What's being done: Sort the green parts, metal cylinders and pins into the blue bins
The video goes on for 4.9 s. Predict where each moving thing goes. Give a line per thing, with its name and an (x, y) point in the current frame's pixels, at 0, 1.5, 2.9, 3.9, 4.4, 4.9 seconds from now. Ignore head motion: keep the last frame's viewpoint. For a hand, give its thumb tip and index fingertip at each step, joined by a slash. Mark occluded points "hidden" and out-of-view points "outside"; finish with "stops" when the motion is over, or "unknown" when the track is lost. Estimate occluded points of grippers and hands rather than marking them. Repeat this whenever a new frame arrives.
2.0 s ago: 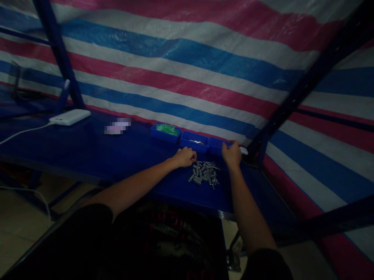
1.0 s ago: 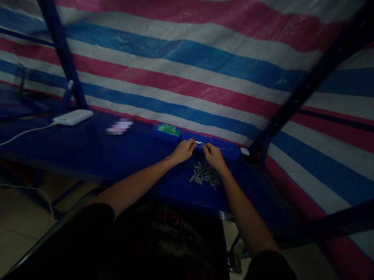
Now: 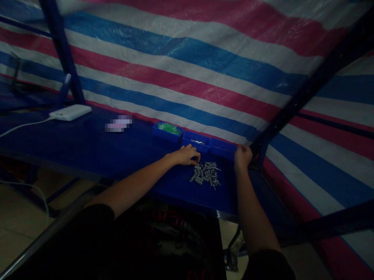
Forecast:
metal cylinder: hidden hidden hidden (199, 154) (200, 144) (221, 138)
left hand: (197, 166)/(198, 164) (202, 162)/(202, 156) (197, 146)/(199, 145) (197, 154)/(198, 155) (197, 147)/(198, 148) (198, 163)/(205, 163)
right hand: (240, 145)/(236, 144) (211, 138)/(212, 134) (201, 146)/(198, 147) (204, 147)/(203, 145) (203, 145)/(203, 152) (219, 138)/(218, 137)

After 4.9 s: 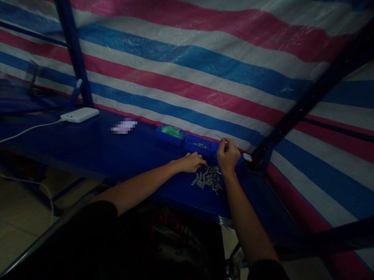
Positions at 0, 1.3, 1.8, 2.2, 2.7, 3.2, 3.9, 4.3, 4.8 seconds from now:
thin metal pin: hidden (200, 163) (198, 158) (198, 157) (199, 158) (199, 153) (203, 153) (204, 153) (237, 136)
left hand: (201, 166)/(207, 166) (196, 161)/(201, 162) (194, 157)/(199, 157) (194, 156)/(199, 154) (194, 157)/(199, 154) (195, 151)/(200, 151) (200, 154)/(202, 155) (201, 151)/(199, 158) (198, 157)/(198, 162)
right hand: (222, 141)/(221, 140) (204, 146)/(203, 144) (205, 145)/(204, 145) (203, 143)/(200, 143) (206, 136)/(205, 136) (206, 155)/(204, 152) (208, 153)/(206, 158) (209, 153)/(206, 153) (240, 135)/(242, 142)

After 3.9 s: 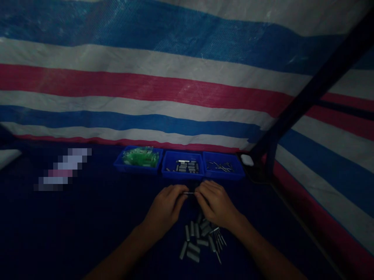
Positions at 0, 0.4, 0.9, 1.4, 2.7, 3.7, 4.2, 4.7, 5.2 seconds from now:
thin metal pin: (189, 193) (191, 194) (235, 163) hidden hidden hidden hidden hidden hidden
metal cylinder: hidden hidden hidden (194, 232) (180, 200) (203, 176) hidden hidden hidden
metal cylinder: hidden hidden hidden hidden hidden (181, 216) (176, 193) (173, 193) (193, 176)
left hand: (185, 197)/(188, 193) (186, 192)/(186, 202) (184, 196)/(186, 202) (190, 233)/(198, 230) (180, 210)/(181, 198) (185, 226)/(184, 220) (175, 191)/(177, 187) (174, 190)/(172, 189) (187, 227)/(189, 216)
right hand: (196, 195)/(195, 200) (197, 196)/(194, 195) (241, 164)/(247, 176) (225, 167)/(230, 166) (182, 200)/(185, 210) (203, 177)/(202, 175) (179, 200)/(179, 187) (176, 195)/(175, 195) (194, 180)/(190, 179)

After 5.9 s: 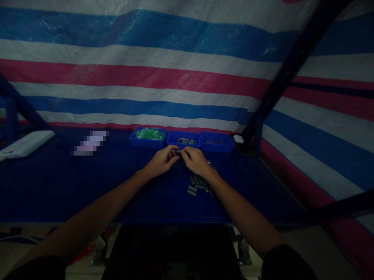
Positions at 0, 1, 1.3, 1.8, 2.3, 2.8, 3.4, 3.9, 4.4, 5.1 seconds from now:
metal cylinder: (179, 152) (194, 140) hidden hidden hidden hidden hidden hidden hidden hidden
metal cylinder: (191, 193) (190, 182) (182, 163) (174, 151) (176, 149) hidden hidden hidden hidden hidden
metal cylinder: hidden hidden (188, 178) (188, 178) (188, 178) (188, 176) (181, 168) (176, 154) (178, 151) hidden
left hand: (179, 157)/(179, 151) (192, 187)/(193, 181) (182, 163)/(183, 164) (173, 148)/(172, 145) (174, 147)/(174, 152) (185, 181)/(187, 174) (183, 171)/(182, 170) (174, 151)/(174, 158) (175, 150)/(177, 152) (184, 167)/(184, 168)
right hand: (181, 152)/(181, 158) (193, 140)/(193, 140) (182, 145)/(180, 144) (177, 151)/(174, 149) (175, 154)/(174, 149) (183, 132)/(186, 129) (179, 152)/(178, 153) (178, 156)/(177, 155) (179, 154)/(178, 152) (188, 144)/(187, 143)

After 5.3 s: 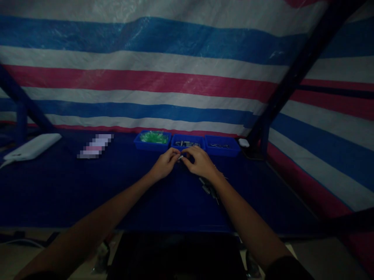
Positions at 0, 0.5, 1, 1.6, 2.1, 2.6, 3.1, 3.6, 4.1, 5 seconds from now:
metal cylinder: hidden hidden hidden hidden hidden hidden hidden hidden (200, 186) (184, 154)
left hand: (180, 155)/(181, 155) (180, 157)/(182, 155) (183, 162)/(185, 160) (179, 154)/(181, 153) (179, 157)/(180, 156) (182, 161)/(184, 161) (176, 150)/(177, 158) (196, 188)/(200, 187) (201, 188)/(200, 187) (183, 159)/(184, 153)
right hand: (183, 158)/(181, 154) (192, 138)/(189, 140) (183, 142)/(177, 143) (183, 161)/(181, 160) (191, 141)/(187, 140) (189, 144)/(183, 144) (181, 158)/(181, 157) (201, 147)/(203, 143) (198, 146)/(197, 145) (185, 153)/(186, 158)

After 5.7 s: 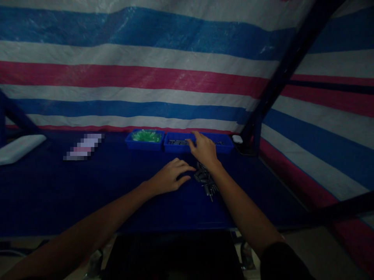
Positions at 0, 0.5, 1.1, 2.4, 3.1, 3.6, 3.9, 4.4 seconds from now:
metal cylinder: hidden (189, 179) (173, 154) (190, 142) hidden hidden hidden hidden
metal cylinder: hidden hidden hidden (191, 169) (176, 155) (179, 155) (179, 151) (209, 138)
left hand: (190, 178)/(196, 172) (188, 178)/(188, 178) (172, 149)/(174, 159) (190, 172)/(191, 171) (177, 155)/(175, 153) (181, 158)/(179, 156) (177, 149)/(180, 157) (196, 168)/(199, 168)
right hand: (190, 140)/(191, 134) (184, 146)/(183, 142) (176, 156)/(174, 154) (188, 146)/(189, 136) (179, 160)/(177, 158) (179, 155)/(181, 157) (181, 153)/(181, 153) (207, 138)/(207, 136)

